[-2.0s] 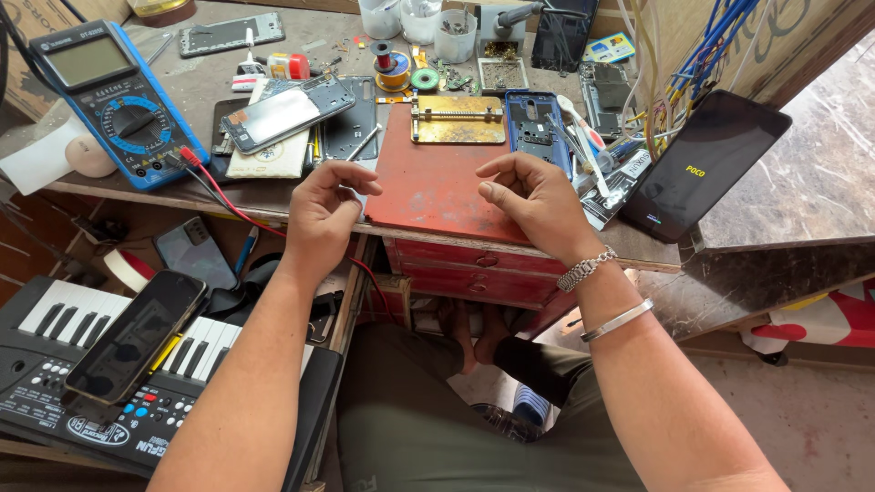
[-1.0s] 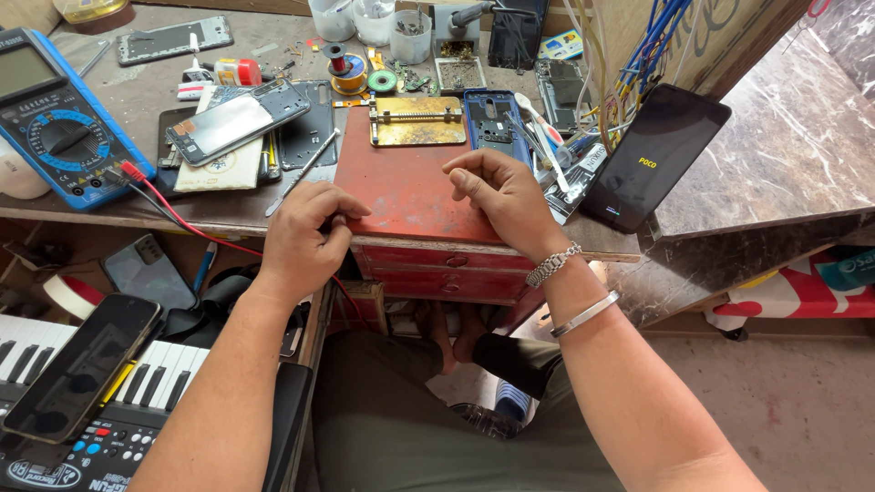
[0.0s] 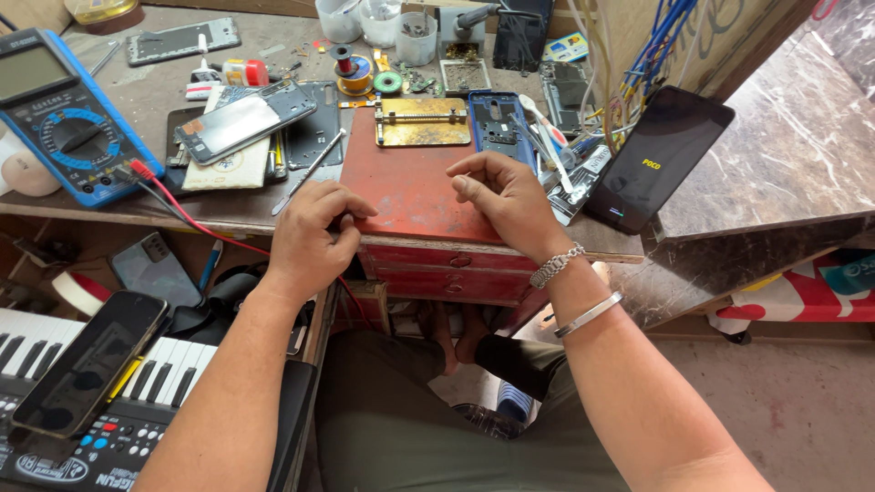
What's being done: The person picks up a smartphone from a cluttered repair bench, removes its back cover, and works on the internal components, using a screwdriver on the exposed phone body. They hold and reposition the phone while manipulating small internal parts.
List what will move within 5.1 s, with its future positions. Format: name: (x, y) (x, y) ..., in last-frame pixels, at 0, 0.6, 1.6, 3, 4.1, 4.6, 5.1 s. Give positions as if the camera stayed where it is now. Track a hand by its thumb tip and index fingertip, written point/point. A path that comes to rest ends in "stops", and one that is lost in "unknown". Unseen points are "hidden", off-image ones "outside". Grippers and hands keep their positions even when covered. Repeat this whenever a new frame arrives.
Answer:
left hand: (348, 219)/(364, 215) (386, 205)/(399, 201) (383, 212)/(398, 209) (377, 223)/(392, 219) (378, 223)/(393, 220) (380, 223)/(393, 219) (379, 217)/(390, 208)
right hand: (459, 183)/(453, 174) (461, 172)/(458, 170) (457, 179)/(456, 177) (459, 196)/(459, 194) stops

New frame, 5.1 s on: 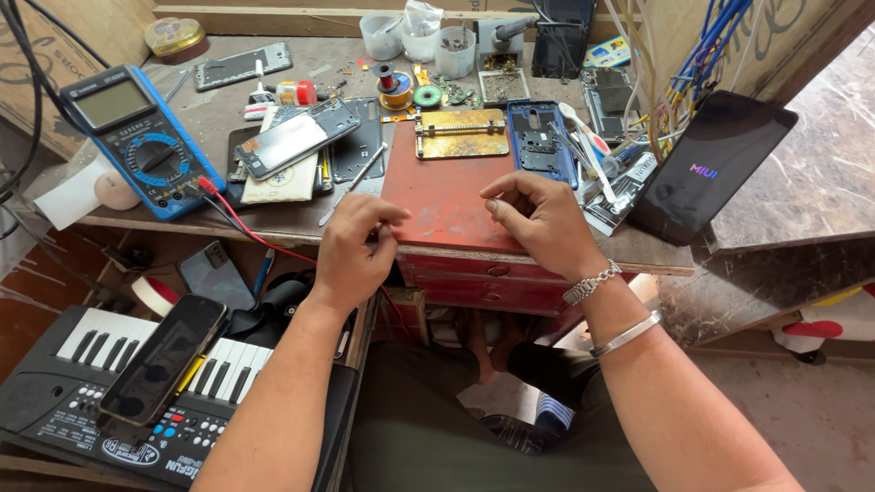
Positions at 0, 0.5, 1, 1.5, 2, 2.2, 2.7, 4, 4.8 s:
thin metal pry tool: (354, 183) (354, 183) (353, 184) (368, 178) (392, 191) (395, 191) (389, 191) (386, 191) (402, 203)
left hand: (387, 227)/(400, 217) (344, 204)/(330, 182) (330, 194)/(314, 173) (351, 196)/(317, 181) (377, 204)/(356, 192) (373, 203)/(355, 187) (373, 203)/(363, 181) (381, 205)/(379, 202) (398, 222)/(396, 216)

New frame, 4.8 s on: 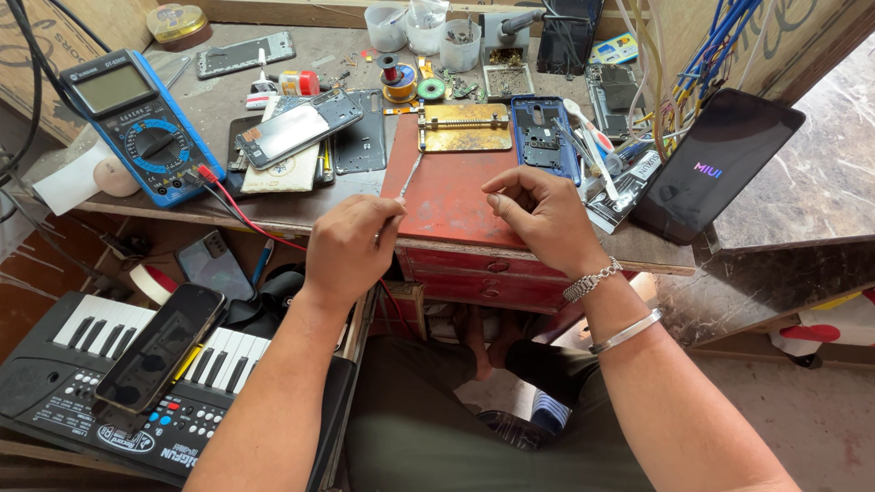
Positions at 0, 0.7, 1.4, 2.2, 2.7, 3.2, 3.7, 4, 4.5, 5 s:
thin metal pry tool: (402, 195) (410, 198) (410, 199) (407, 198) (400, 195) (407, 186) (384, 182) (368, 188) (375, 183) (373, 179)
left hand: (398, 215)/(395, 209) (400, 237)/(404, 222) (394, 232)/(401, 214) (408, 244)/(408, 220) (402, 231)/(400, 214) (386, 211)/(391, 203) (371, 216)/(395, 199) stops
right hand: (493, 200)/(490, 193) (493, 200)/(492, 193) (494, 200)/(493, 194) (493, 199)/(492, 193) (491, 200)/(490, 194) (498, 200)/(497, 192) (599, 225)/(605, 221) (714, 238)/(724, 234) (675, 231)/(750, 175) (756, 171)/(720, 183)

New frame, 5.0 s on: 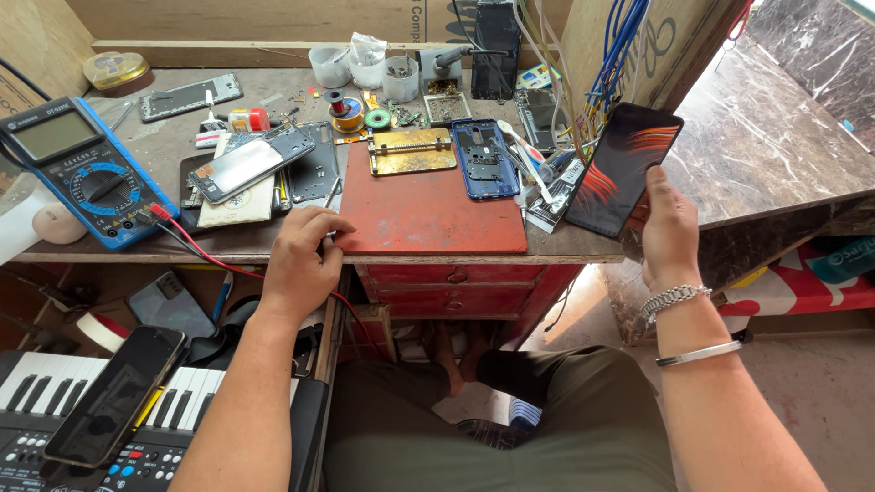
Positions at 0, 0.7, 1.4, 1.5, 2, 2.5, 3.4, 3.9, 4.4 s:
black POCO smartphone: (623, 171) (626, 173) (634, 172) (631, 169) (539, 153) (391, 175) (369, 197) (362, 207) (371, 221)
thin metal pry tool: (330, 198) (330, 197) (330, 197) (330, 198) (312, 218) stops
left hand: (327, 243)/(346, 231) (328, 242)/(346, 230) (327, 242)/(346, 231) (327, 242)/(345, 231) (359, 230)/(364, 207) (408, 239)/(367, 176) (381, 237)/(359, 186) (347, 228)/(360, 192) (336, 224)/(381, 204)
right hand: (657, 172)/(632, 185) (655, 176)/(646, 169) (667, 186)/(659, 169) (665, 183)/(655, 163) (578, 164)/(570, 145) (427, 184)/(423, 166) (388, 237)/(387, 219) (378, 254)/(391, 216) (403, 230)/(424, 191)

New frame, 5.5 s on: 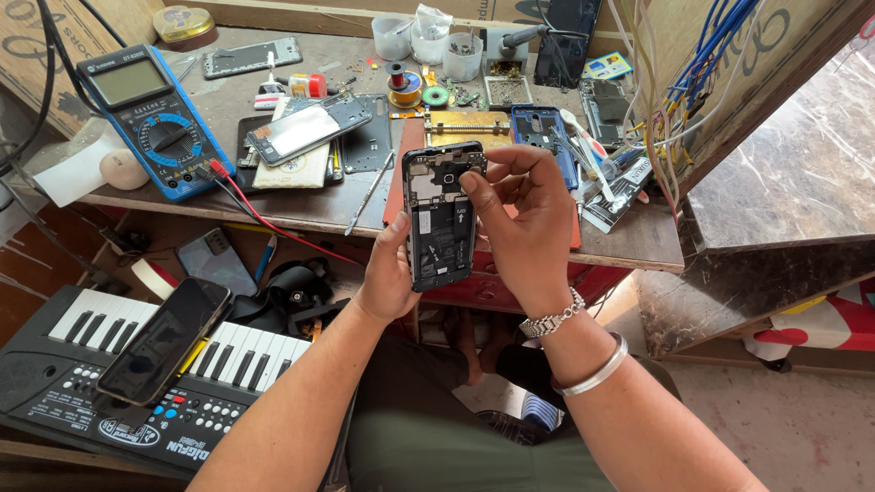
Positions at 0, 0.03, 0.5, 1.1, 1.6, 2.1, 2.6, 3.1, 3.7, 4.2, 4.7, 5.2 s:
black POCO smartphone: (442, 216) (442, 216) (443, 216) (449, 220) (453, 239) (457, 248) (457, 252) (455, 254) (455, 258) (447, 259) stops
left hand: (403, 211)/(454, 207) (403, 211)/(454, 207) (406, 212)/(457, 206) (411, 216)/(462, 207) (414, 210)/(457, 206) (428, 210)/(459, 216) (430, 210)/(457, 228) (430, 211)/(459, 218) (431, 208)/(459, 221) (427, 204)/(455, 219) (426, 206)/(452, 223) (419, 202)/(447, 218)
right hand: (466, 180)/(491, 158) (467, 180)/(491, 159) (468, 176)/(490, 155) (474, 175)/(485, 141) (471, 195)/(469, 167) (467, 198)/(470, 179) (471, 199)/(470, 183) (474, 202)/(468, 182) (478, 202)/(467, 183) (488, 227)/(461, 177) (479, 241)/(459, 181) (475, 276)/(466, 175)

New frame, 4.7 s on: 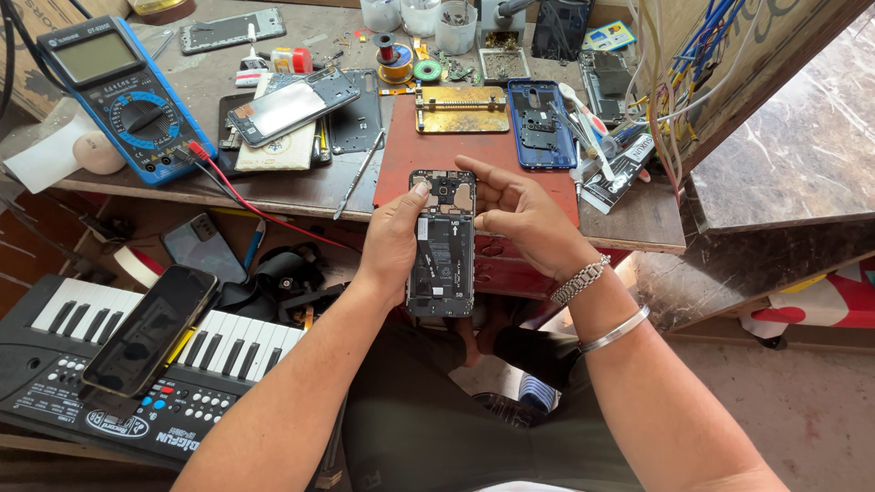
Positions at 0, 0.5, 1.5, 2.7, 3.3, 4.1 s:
black POCO smartphone: (442, 243) (438, 241) (447, 203) (460, 209) (488, 259) (484, 265)
left hand: (420, 186)/(448, 204) (413, 182)/(442, 199) (411, 183)/(444, 188) (414, 186)/(440, 179) (461, 220)/(482, 213) (468, 216)/(479, 218)
right hand: (476, 223)/(454, 160) (471, 259)/(461, 154) (443, 264)/(428, 180) (460, 271)/(435, 193) (491, 210)/(489, 175) (484, 206)/(481, 197)

